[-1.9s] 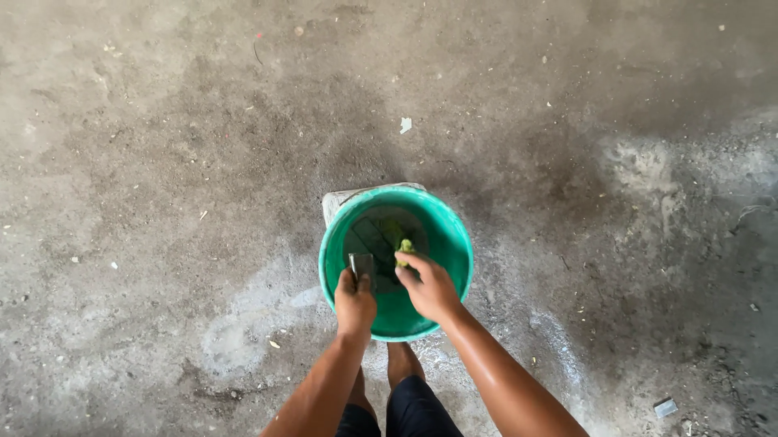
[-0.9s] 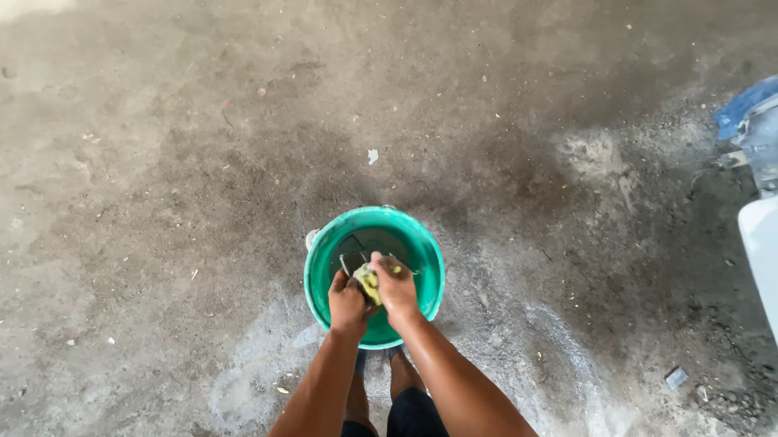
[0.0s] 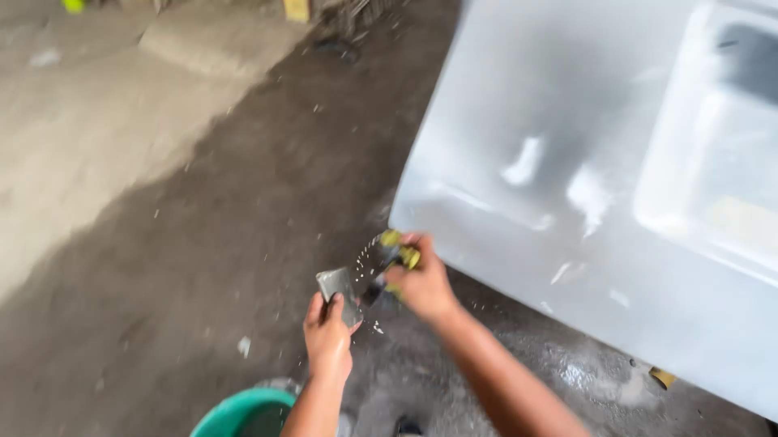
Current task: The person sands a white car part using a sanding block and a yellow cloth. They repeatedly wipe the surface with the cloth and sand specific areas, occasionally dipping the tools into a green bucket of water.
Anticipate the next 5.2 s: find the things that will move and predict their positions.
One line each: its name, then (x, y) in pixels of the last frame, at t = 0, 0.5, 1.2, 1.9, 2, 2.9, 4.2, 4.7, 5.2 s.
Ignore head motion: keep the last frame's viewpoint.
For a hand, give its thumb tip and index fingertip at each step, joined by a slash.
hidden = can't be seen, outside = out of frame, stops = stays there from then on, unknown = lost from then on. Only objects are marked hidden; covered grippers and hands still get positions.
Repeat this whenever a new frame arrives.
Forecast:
dark gray sanding block: (339, 296) (502, 128) (526, 56) (485, 57) (480, 64) outside outside outside outside
yellow and gray cloth: (396, 255) (510, 95) outside outside outside outside outside outside outside
left hand: (337, 298)/(339, 294) (501, 122)/(494, 107) (519, 72)/(535, 48) (501, 76)/(507, 61) (499, 90)/(507, 73) outside outside outside outside
right hand: (388, 274)/(403, 243) (509, 136)/(508, 103) outside outside outside outside outside outside (455, 34)/(446, 4)

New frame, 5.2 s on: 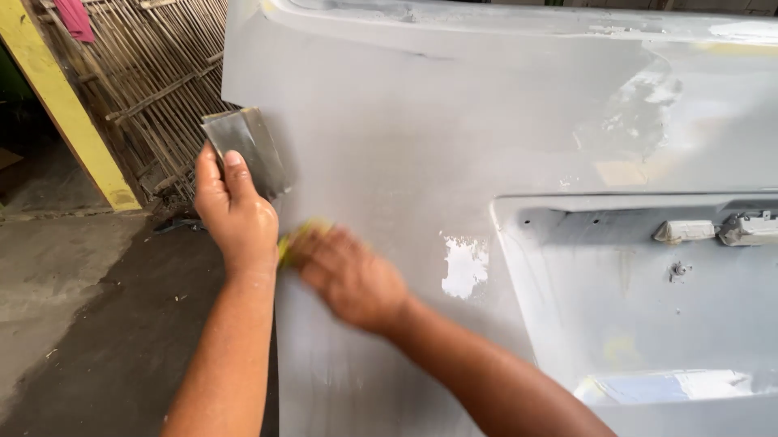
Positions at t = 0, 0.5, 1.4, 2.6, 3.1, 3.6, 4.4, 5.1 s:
dark gray sanding block: (246, 152) (228, 181) (358, 265) (506, 314) (485, 265) (505, 210) (595, 114) (574, 137)
yellow and gray cloth: (300, 243) (464, 41) (498, 201) (558, 337) (538, 319) (545, 295) (575, 180) (557, 203)
left hand: (232, 158)/(231, 135) (213, 180)/(216, 157) (345, 257)/(333, 224) (512, 339)/(525, 307) (483, 307)/(505, 272) (425, 212)/(386, 156) (386, 134)/(350, 78) (495, 400)/(507, 345)
right hand: (320, 284)/(295, 252) (457, 90)/(471, 44) (505, 225)/(495, 199) (565, 364)/(564, 338) (568, 316)/(561, 301) (505, 234)/(515, 208) (583, 133)/(602, 122) (559, 159)/(579, 141)

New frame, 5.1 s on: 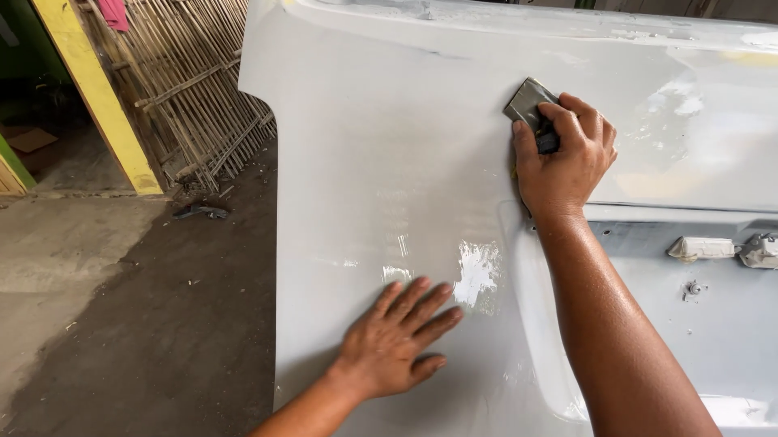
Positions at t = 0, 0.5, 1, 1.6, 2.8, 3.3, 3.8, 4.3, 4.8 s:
dark gray sanding block: (535, 107) (521, 120) (502, 150) (494, 164) (407, 312) (425, 338) (425, 332) (431, 333) (437, 334)
yellow and gray cloth: (518, 174) (509, 184) (517, 184) (508, 197) (430, 319) (447, 346) (452, 346) (455, 345) (460, 348)
left hand: (445, 361)/(458, 307) (441, 221)/(407, 163) (418, 319)/(405, 258) (361, 346)/(305, 311) outside/(407, 405) outside/(285, 397) outside outside/(311, 399) outside/(405, 434)
right hand: (520, 129)/(540, 111) (510, 143)/(528, 125) (492, 173)/(508, 153) (486, 186)/(499, 168) (409, 333)/(411, 317) (424, 358)/(428, 341) (426, 354)/(430, 335) (431, 354)/(436, 336) (437, 359)/(444, 337)

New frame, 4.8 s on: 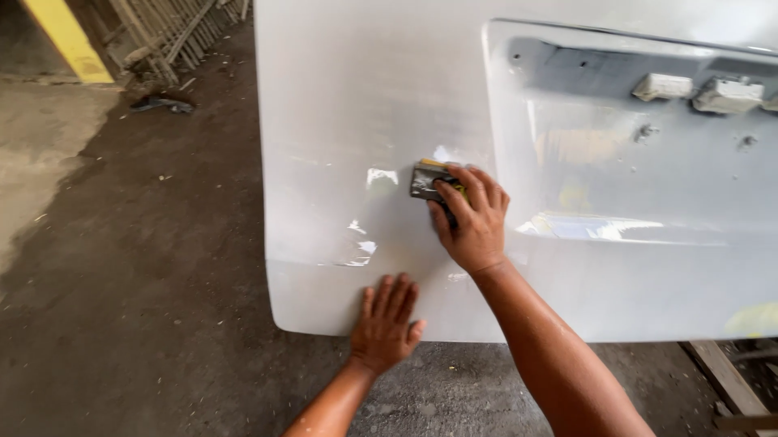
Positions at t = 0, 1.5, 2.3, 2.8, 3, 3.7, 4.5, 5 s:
dark gray sanding block: (434, 182) (596, 203) (610, 200) (611, 199) (611, 202) (610, 202) (606, 198) (642, 204)
yellow and gray cloth: (455, 192) (623, 229) (636, 229) (637, 228) (635, 231) (636, 230) (631, 229) (669, 233)
left hand: (418, 320)/(405, 281) (554, 267)/(536, 225) (546, 317)/(543, 286) (459, 321)/(415, 296) (554, 349)/(526, 307) (528, 358)/(519, 319) (567, 154)/(552, 98) (564, 186)/(581, 139)
right hand: (434, 204)/(441, 183) (602, 225)/(605, 203) (616, 220)/(624, 200) (619, 220)/(625, 200) (617, 221)/(626, 203) (616, 222)/(625, 203) (613, 220)/(618, 202) (647, 225)/(655, 210)

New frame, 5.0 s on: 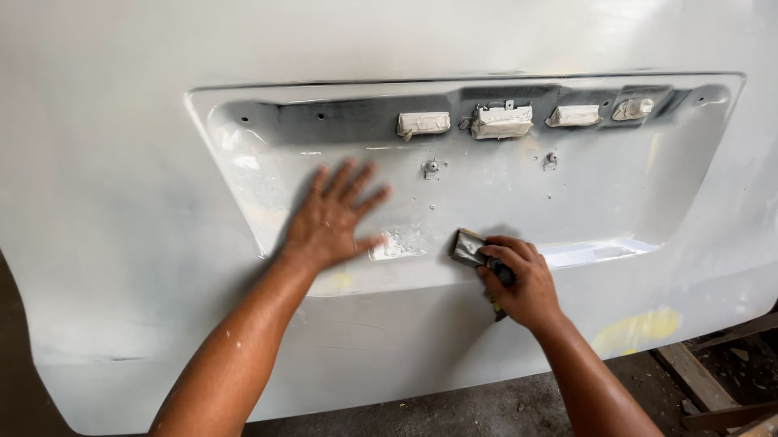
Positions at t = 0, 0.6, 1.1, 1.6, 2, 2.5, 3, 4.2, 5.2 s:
dark gray sanding block: (472, 249) (515, 230) (525, 222) (520, 225) (422, 247) (367, 247) (372, 249) (346, 260) (307, 210)
yellow and gray cloth: (501, 274) (544, 252) (553, 245) (549, 247) (451, 268) (398, 268) (402, 271) (375, 280) (338, 232)
left hand: (383, 248)/(392, 197) (425, 304)/(422, 258) (504, 297)/(467, 255) (413, 308)/(384, 263) (294, 289)/(268, 232) (363, 321)/(333, 269) (368, 326)/(341, 276) (259, 206)/(214, 148) (305, 235)/(292, 188)
right hand: (480, 270)/(485, 253) (525, 248)/(528, 230) (536, 240)/(538, 224) (531, 243)/(531, 226) (434, 264)/(432, 246) (381, 265)/(378, 247) (385, 267)/(383, 248) (360, 277)/(354, 260) (322, 228)/(320, 203)

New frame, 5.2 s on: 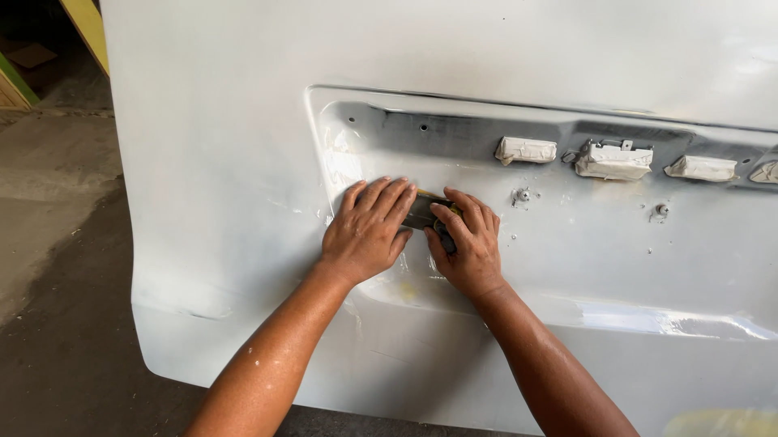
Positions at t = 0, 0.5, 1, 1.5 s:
dark gray sanding block: (419, 210) (418, 225) (411, 220) (403, 246)
yellow and gray cloth: (445, 238) (441, 248) (455, 259) (448, 290)
left hand: (410, 234)/(411, 186) (416, 233)/(407, 213) (395, 217)/(379, 210) (385, 243)/(381, 235)
right hand: (429, 231)/(436, 207) (428, 242)/(434, 210) (436, 244)/(457, 223) (441, 264)/(443, 237)

